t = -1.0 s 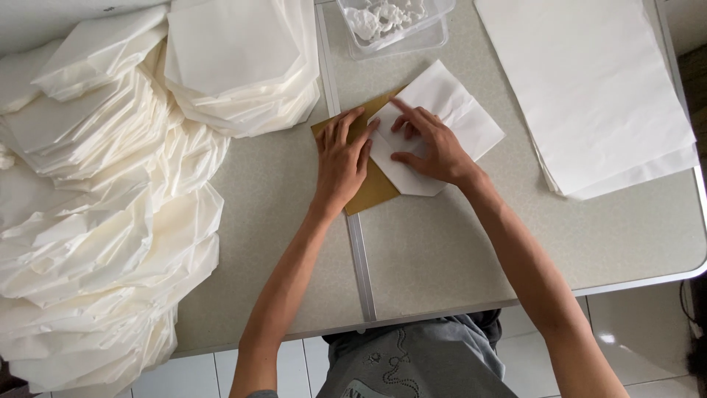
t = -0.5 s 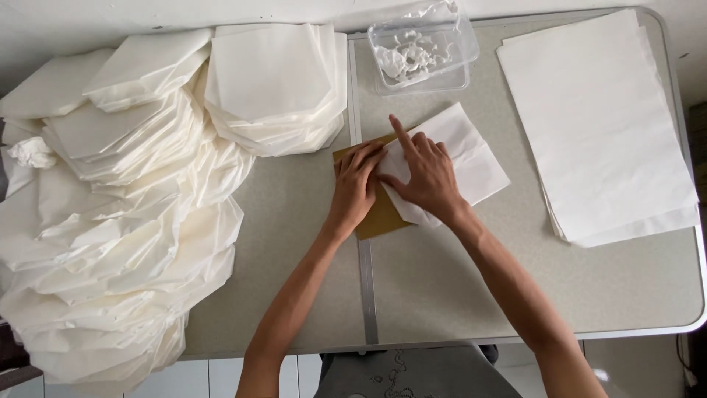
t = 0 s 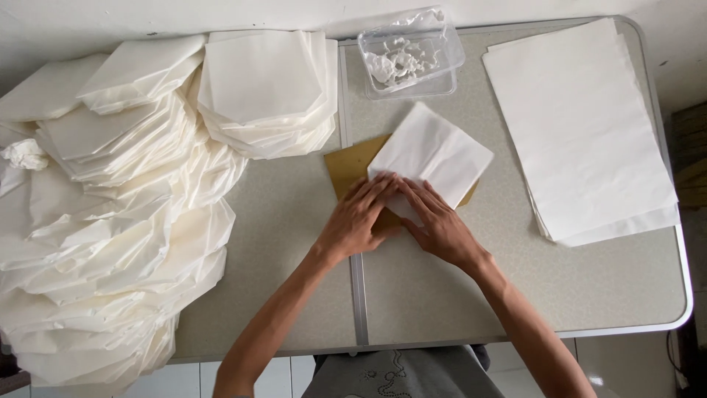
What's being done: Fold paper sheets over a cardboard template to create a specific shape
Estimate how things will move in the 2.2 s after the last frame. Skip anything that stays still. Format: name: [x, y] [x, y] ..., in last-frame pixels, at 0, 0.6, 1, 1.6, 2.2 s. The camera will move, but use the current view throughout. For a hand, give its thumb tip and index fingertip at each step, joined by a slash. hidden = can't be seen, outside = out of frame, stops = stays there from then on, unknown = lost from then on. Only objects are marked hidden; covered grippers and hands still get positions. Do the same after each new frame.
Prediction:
folded white paper sheet: [431, 164] [403, 172] [410, 148] [299, 116] [249, 81]
left hand: [391, 232]/[400, 184] [395, 227]/[384, 206] [370, 204]/[366, 179] [271, 129]/[235, 103] [251, 98]/[250, 93]
right hand: [399, 222]/[396, 178] [423, 212]/[407, 203] [458, 185]/[500, 153] [333, 171]/[353, 109] [255, 113]/[262, 56]

